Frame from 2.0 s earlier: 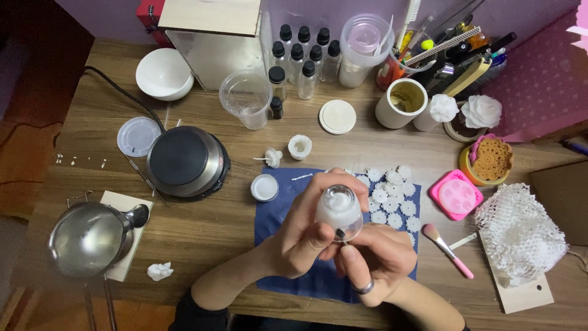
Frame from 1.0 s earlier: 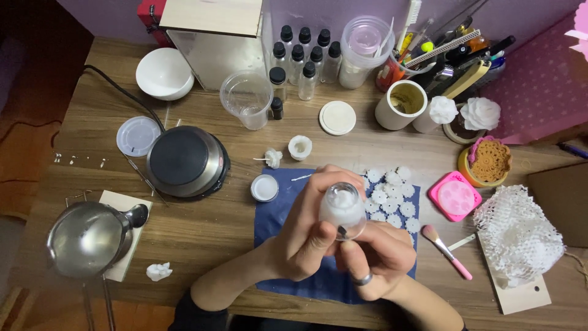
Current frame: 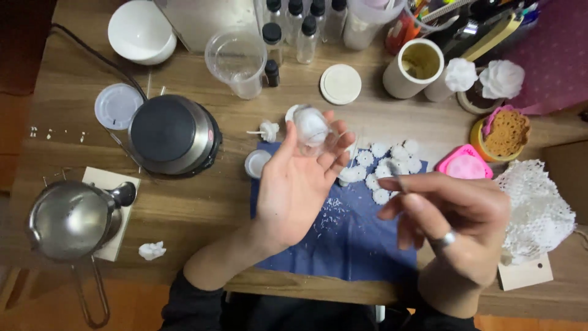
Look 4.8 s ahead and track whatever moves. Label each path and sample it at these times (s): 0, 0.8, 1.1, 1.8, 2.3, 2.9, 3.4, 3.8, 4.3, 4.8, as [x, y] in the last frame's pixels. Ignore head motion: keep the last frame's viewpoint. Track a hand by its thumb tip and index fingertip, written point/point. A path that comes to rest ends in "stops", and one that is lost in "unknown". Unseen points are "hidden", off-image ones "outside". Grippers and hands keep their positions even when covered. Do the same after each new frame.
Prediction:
small clear glass with white wax: [312, 131] [319, 142] [317, 145] [315, 163] [319, 158] [328, 169] [318, 200] [312, 203] [316, 168] [301, 157]
thin metal sculpting spatula: [402, 187] [428, 161] [400, 177] [391, 246] [418, 241] [444, 234] [398, 205] [381, 184] [370, 156] [357, 150]
left hand: [290, 122]/[331, 117] [294, 131]/[339, 130] [292, 138]/[334, 136] [284, 164]/[335, 144] [286, 156]/[343, 140] [299, 162]/[355, 157] [299, 185]/[340, 182] [300, 194]/[322, 195] [273, 201]/[320, 198] [267, 216]/[310, 179]
right hand: [407, 194]/[391, 182] [428, 164]/[411, 150] [405, 183]/[391, 172] [340, 209]/[345, 186] [367, 212]/[378, 182] [396, 200]/[400, 176] [359, 223]/[333, 184] [341, 206]/[310, 190] [322, 189]/[320, 155] [308, 176]/[305, 146]

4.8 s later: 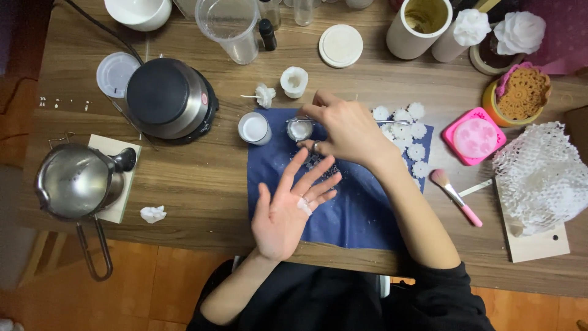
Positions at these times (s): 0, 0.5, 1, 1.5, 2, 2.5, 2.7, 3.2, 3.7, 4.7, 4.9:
thin metal sculpting spatula: [358, 121] [360, 121] [361, 123] [387, 110] [341, 157] [331, 158] [333, 158] [333, 160] [339, 163] [361, 173] [359, 175]
left hand: [259, 184]/[306, 149] [238, 190]/[296, 147] [245, 195]/[283, 143] [224, 193]/[246, 117] [228, 205]/[254, 124] [232, 204]/[249, 124] [226, 202]/[246, 122] [225, 204]/[247, 125] [232, 215]/[241, 131] [212, 210]/[262, 137] [212, 210]/[266, 137]
right hand: [308, 149]/[305, 118] [304, 144]/[305, 112] [321, 142]/[313, 123] [341, 114]/[349, 104] [288, 189]/[297, 172] [282, 181]/[297, 179] [285, 175]/[304, 179] [287, 186]/[299, 181] [293, 182]/[312, 186] [315, 192]/[310, 184] [318, 191]/[309, 188]

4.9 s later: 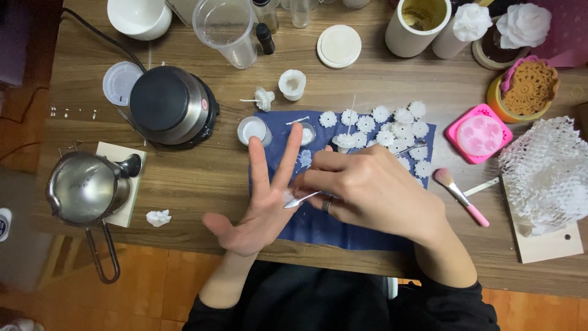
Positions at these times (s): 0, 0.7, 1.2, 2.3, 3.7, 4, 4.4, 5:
thin metal sculpting spatula: [355, 176] [379, 175] [358, 176] [338, 181] [368, 181] [375, 176] [370, 176] [387, 158]
left hand: [205, 214]/[257, 140] [193, 222]/[246, 139] [201, 249]/[257, 159] [200, 237]/[247, 142] [190, 195]/[228, 121] [263, 182]/[279, 165] [302, 190]/[321, 187] [318, 176]/[307, 167]
right hand: [313, 192]/[304, 189] [339, 192]/[329, 190] [319, 202]/[318, 200] [284, 208]/[288, 186] [318, 201]/[307, 186] [339, 196]/[330, 198] [318, 203]/[324, 194] [329, 183]/[355, 176]

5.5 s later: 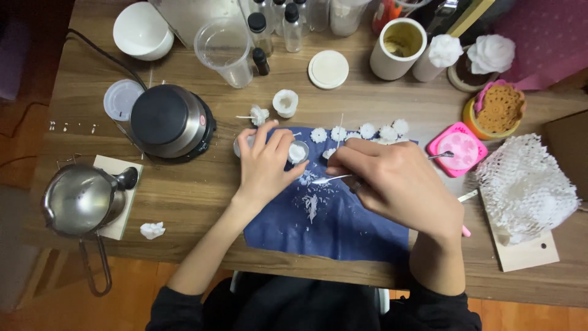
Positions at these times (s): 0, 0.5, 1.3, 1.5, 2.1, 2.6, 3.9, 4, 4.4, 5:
small clear glass with white wax: [297, 153] [298, 182] [318, 129] [312, 130] [283, 158] [268, 167] [251, 174] [255, 172] [278, 170] [263, 188]
thin metal sculpting spatula: [382, 167] [403, 185] [536, 205] [550, 193] [398, 244] [354, 238] [328, 238] [334, 237] [366, 233] [350, 239]
left hand: [306, 159]/[290, 139] [322, 195]/[301, 161] [298, 112]/[322, 106] [295, 123]/[309, 109] [286, 142]/[284, 112] [258, 130]/[264, 115] [225, 131]/[248, 120] [225, 127]/[249, 119] [261, 139]/[309, 124] [258, 157]/[293, 175]
right hand: [352, 173]/[340, 170] [365, 194]/[341, 190] [561, 164]/[469, 126] [521, 202]/[468, 139] [380, 228]/[375, 233] [329, 225]/[334, 223] [316, 253]/[304, 232] [318, 241]/[308, 230] [345, 212]/[336, 216] [331, 235]/[323, 236]

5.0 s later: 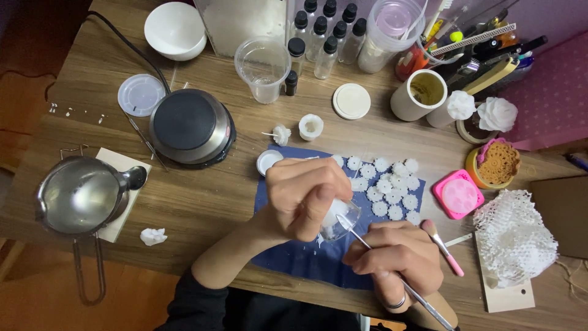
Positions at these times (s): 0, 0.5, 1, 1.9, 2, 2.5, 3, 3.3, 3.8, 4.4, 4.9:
small clear glass with white wax: [337, 218] [335, 224] [331, 224] [337, 227] [338, 227] [334, 224] [328, 227] [331, 231] [332, 228] [330, 225] [333, 211]
thin metal sculpting spatula: [395, 273] [386, 275] [392, 273] [378, 277] [379, 276] [377, 268] [367, 282] [370, 282] [372, 278] [367, 273] [381, 267]
left hand: [330, 185]/[341, 202] [327, 191]/[340, 206] [322, 186]/[338, 210] [327, 197]/[341, 210] [330, 196]/[342, 209] [301, 212]/[342, 210] [289, 229]/[335, 208] [301, 240]/[338, 212] [301, 232]/[337, 212] [297, 225]/[334, 210] [312, 197]/[332, 202]
right hand: [380, 268]/[362, 265] [378, 276]/[350, 269] [386, 275]/[356, 268] [373, 283]/[344, 273] [371, 285]/[345, 270] [377, 283]/[347, 269] [358, 287]/[333, 278] [359, 287]/[333, 274] [360, 273]/[336, 265] [358, 282]/[333, 270] [367, 258]/[342, 258]

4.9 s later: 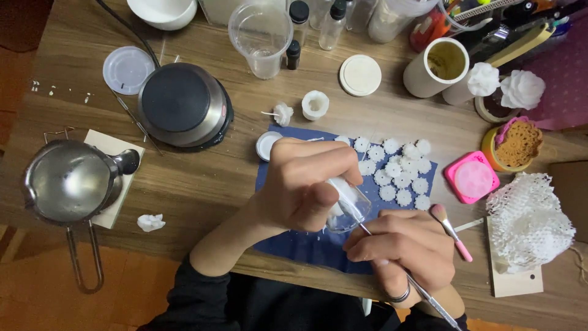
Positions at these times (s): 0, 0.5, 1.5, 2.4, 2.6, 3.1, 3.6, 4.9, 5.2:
small clear glass with white wax: [345, 205] [347, 206] [355, 204] [349, 206] [351, 206] [346, 211] [345, 211] [359, 214] [354, 217]
thin metal sculpting spatula: [398, 265] [395, 265] [403, 261] [392, 268] [394, 268] [383, 270] [392, 272] [403, 272] [393, 278]
left hand: [324, 194]/[343, 191] [329, 204]/[348, 189] [345, 180]/[351, 186] [345, 201]/[343, 185] [345, 201]/[343, 187] [340, 224]/[333, 191] [326, 207]/[333, 192] [354, 222]/[365, 192] [339, 218]/[334, 195]
right hand: [383, 257]/[352, 252] [382, 259]/[352, 254] [390, 264]/[361, 243] [379, 261]/[346, 248] [381, 265]/[348, 248] [369, 269]/[336, 255] [381, 272]/[346, 259] [385, 262]/[355, 254] [376, 269]/[344, 262]

